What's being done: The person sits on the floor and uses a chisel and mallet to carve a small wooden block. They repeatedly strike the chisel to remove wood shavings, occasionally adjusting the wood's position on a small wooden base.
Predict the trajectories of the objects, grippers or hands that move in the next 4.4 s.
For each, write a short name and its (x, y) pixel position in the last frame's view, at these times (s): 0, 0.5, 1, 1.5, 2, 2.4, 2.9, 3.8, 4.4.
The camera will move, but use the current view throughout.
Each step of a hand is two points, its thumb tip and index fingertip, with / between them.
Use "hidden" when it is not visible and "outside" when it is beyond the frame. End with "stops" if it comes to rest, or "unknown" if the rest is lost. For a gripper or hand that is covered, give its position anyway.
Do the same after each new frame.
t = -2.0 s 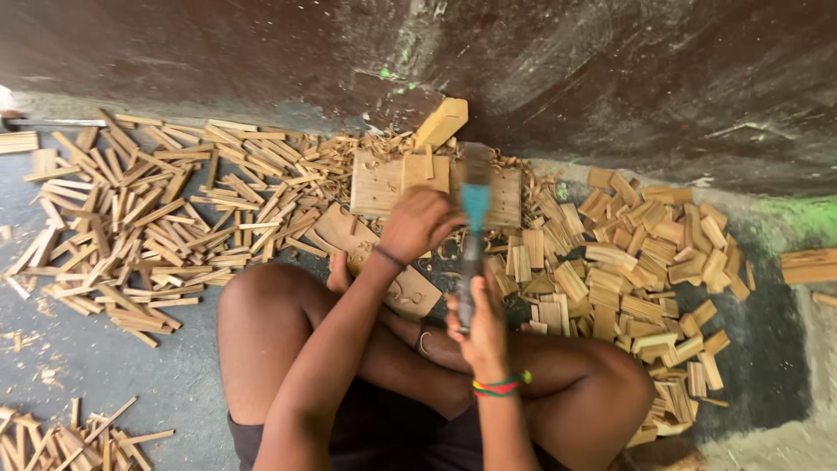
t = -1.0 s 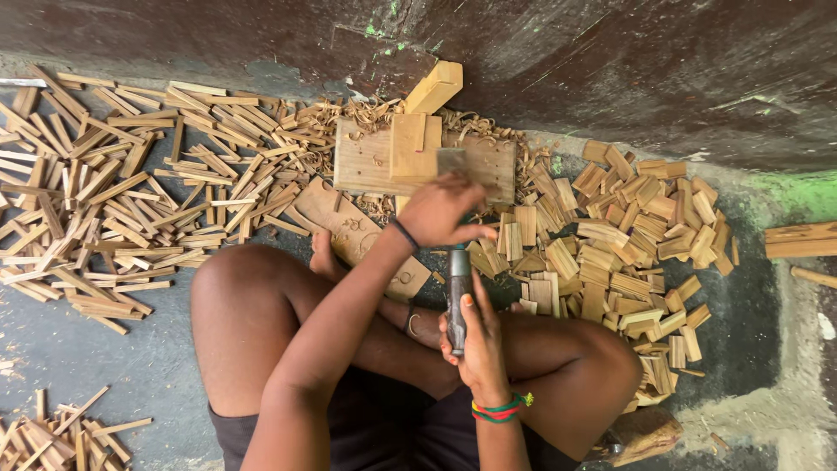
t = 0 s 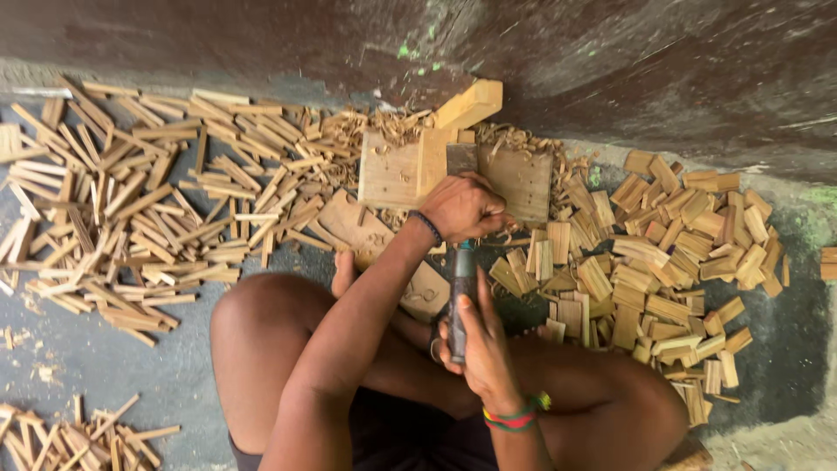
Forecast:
chisel with teal blade and dark handle: (464, 250) (457, 213) (485, 259) (476, 254) (476, 251) (472, 234) (482, 218) (492, 258) (496, 260)
left hand: (502, 220)/(477, 217) (501, 183)/(490, 178) (536, 237)/(518, 232) (519, 224)/(501, 224) (520, 217)/(492, 219) (516, 198)/(497, 200) (476, 180)/(462, 171) (450, 172)/(439, 136) (435, 162)/(429, 144)
right hand: (462, 298)/(473, 266) (457, 255)/(462, 230) (496, 303)/(495, 272) (487, 298)/(485, 270) (478, 296)/(482, 268) (472, 275)/(466, 267) (491, 257)/(479, 253) (497, 304)/(484, 295) (487, 312)/(507, 281)

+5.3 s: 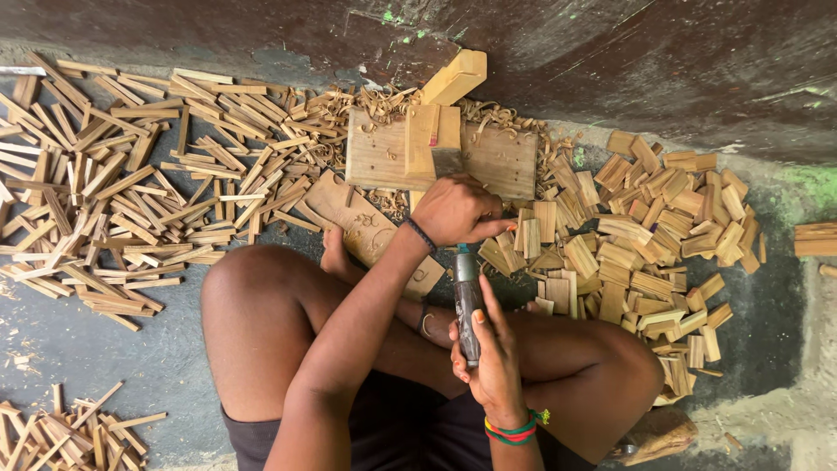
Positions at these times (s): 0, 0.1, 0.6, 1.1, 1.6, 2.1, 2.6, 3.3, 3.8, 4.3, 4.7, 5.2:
chisel with teal blade and dark handle: (464, 255) (465, 254) (461, 251) (457, 254) (460, 218) (480, 252) (476, 248) (473, 251) (471, 251) (454, 252) (473, 246) (452, 250)
left hand: (510, 229)/(484, 220) (511, 227)/(487, 219) (505, 218)/(471, 216) (499, 209)/(471, 209) (512, 205)/(489, 194) (526, 233)/(503, 228) (523, 225)/(495, 224) (519, 230)/(504, 225) (516, 230)/(500, 224) (501, 226)/(475, 226) (514, 210)/(493, 215) (496, 218)/(478, 221)
right hand: (479, 311)/(482, 276) (478, 311)/(483, 275) (474, 310)/(481, 274) (466, 307)/(477, 269) (469, 267)/(475, 237) (494, 307)/(501, 270) (494, 303)/(499, 266) (489, 304)/(494, 268) (486, 304)/(491, 268) (462, 309)/(471, 272) (489, 298)/(493, 261) (459, 307)/(470, 270)

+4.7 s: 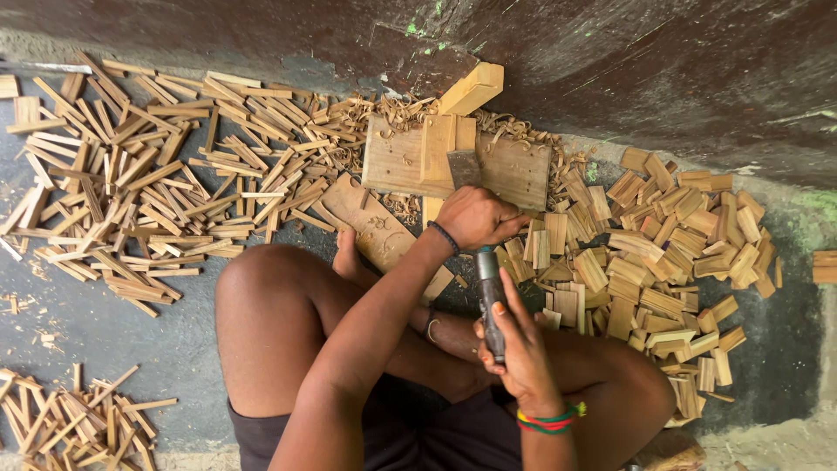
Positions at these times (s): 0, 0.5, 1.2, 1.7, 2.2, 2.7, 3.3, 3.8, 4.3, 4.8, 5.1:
chisel with teal blade and dark handle: (484, 255) (463, 258) (458, 223) (500, 229) (474, 254) (472, 247) (455, 221) (509, 220) (498, 255) (495, 259) (495, 265)
left hand: (526, 222)/(506, 226) (508, 229)/(490, 231) (505, 201)/(480, 203) (554, 212)/(534, 208) (519, 225)/(503, 221) (515, 214)/(495, 213) (498, 189)/(491, 191) (482, 178)/(468, 173) (457, 165)/(452, 134) (446, 164)/(433, 142) (445, 154)/(436, 137)
right hand: (498, 307)/(503, 271) (468, 314)/(480, 279) (457, 265)/(474, 235) (512, 281)/(515, 248) (481, 306)/(491, 270) (473, 299)/(489, 262) (450, 265)/(470, 233) (514, 269)/(521, 237) (490, 304)/(511, 274) (485, 308)/(507, 277) (489, 319)/(509, 286)

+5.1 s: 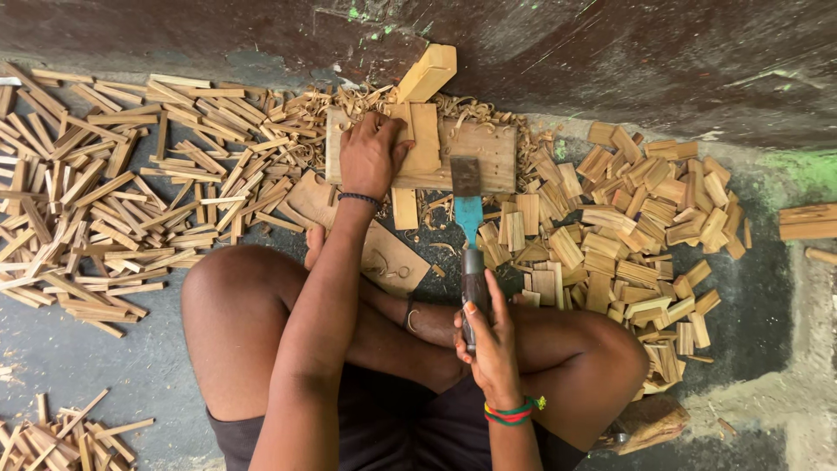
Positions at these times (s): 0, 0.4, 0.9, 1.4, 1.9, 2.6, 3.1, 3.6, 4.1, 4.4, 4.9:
chisel with teal blade and dark handle: (471, 251) (476, 256) (477, 254) (479, 255) (477, 250) (472, 253) (475, 255) (478, 259) (462, 247) (462, 247) (451, 247)
left hand: (411, 143)/(400, 126) (408, 143)/(401, 131) (418, 135)/(402, 133) (413, 141)/(400, 140) (436, 150)/(399, 133) (421, 157)/(389, 109) (416, 148)/(399, 117) (488, 212)/(483, 159) (500, 220)/(475, 219) (498, 215)/(475, 217) (489, 215)/(484, 212)
right hand: (469, 306)/(486, 272) (472, 312)/(490, 276) (474, 310)/(492, 275) (474, 309)/(493, 276) (468, 304)/(489, 271) (463, 308)/(485, 275) (469, 312)/(489, 278) (487, 315)/(496, 278) (489, 304)/(488, 268) (489, 300)/(487, 265) (465, 305)/(471, 267)

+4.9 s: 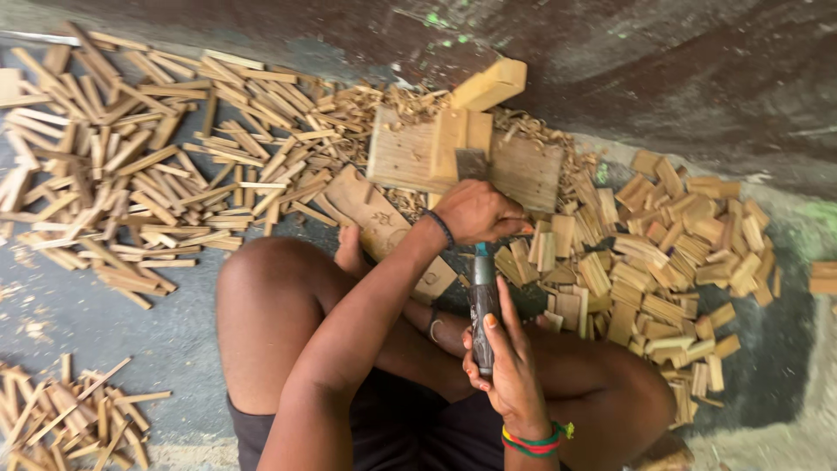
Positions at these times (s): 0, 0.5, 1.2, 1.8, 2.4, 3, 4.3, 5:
chisel with teal blade and dark handle: (481, 256) (472, 243) (488, 218) (493, 248) (454, 217) (536, 223) (500, 260) (505, 261)
left hand: (525, 230)/(519, 225) (518, 219)/(489, 213) (541, 195)/(526, 188) (539, 233)/(521, 224) (497, 194)/(469, 193) (461, 166)/(458, 139) (454, 149)/(451, 126) (470, 153)/(453, 99)
right hand: (490, 317)/(498, 279) (465, 300)/(483, 264) (503, 271)/(506, 237) (502, 306)/(512, 268) (449, 268)/(466, 232) (518, 269)/(538, 244) (487, 317)/(510, 285) (499, 324)/(519, 288)

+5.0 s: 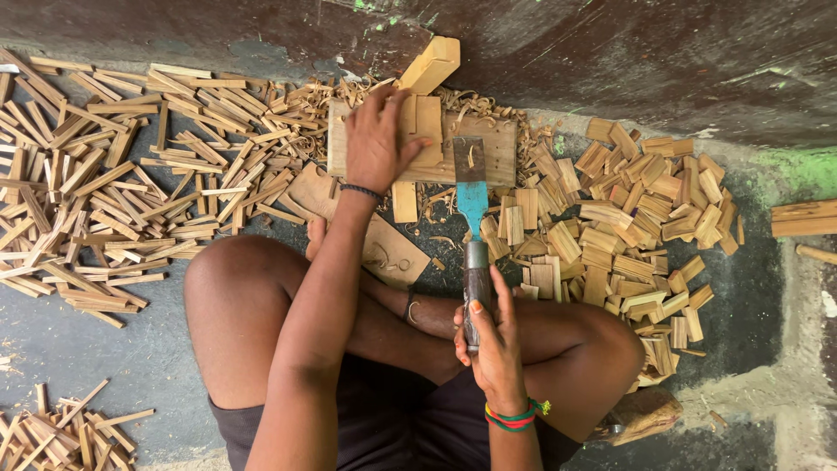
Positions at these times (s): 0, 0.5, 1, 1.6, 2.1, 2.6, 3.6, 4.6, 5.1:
chisel with teal blade and dark handle: (475, 242) (460, 241) (447, 238) (431, 194) (514, 210) (462, 240) (472, 204) (504, 178) (511, 186)
small thin wooden stick: (413, 114) (413, 114) (413, 114) (413, 114) (413, 114) (412, 112) (205, 219) hidden hidden
left hand: (428, 142)/(404, 91) (507, 219)/(485, 214) (490, 200)/(464, 205) (472, 159)/(459, 163) (439, 136)/(414, 110) (415, 131)/(391, 111) (221, 213)/(215, 201) outside outside
right hand: (475, 304)/(492, 268) (476, 300)/(482, 262) (457, 295)/(469, 256) (429, 237)/(444, 207) (505, 264)/(522, 236) (450, 292)/(474, 261) (461, 246)/(481, 218) (502, 206)/(514, 184) (505, 215)/(515, 204)

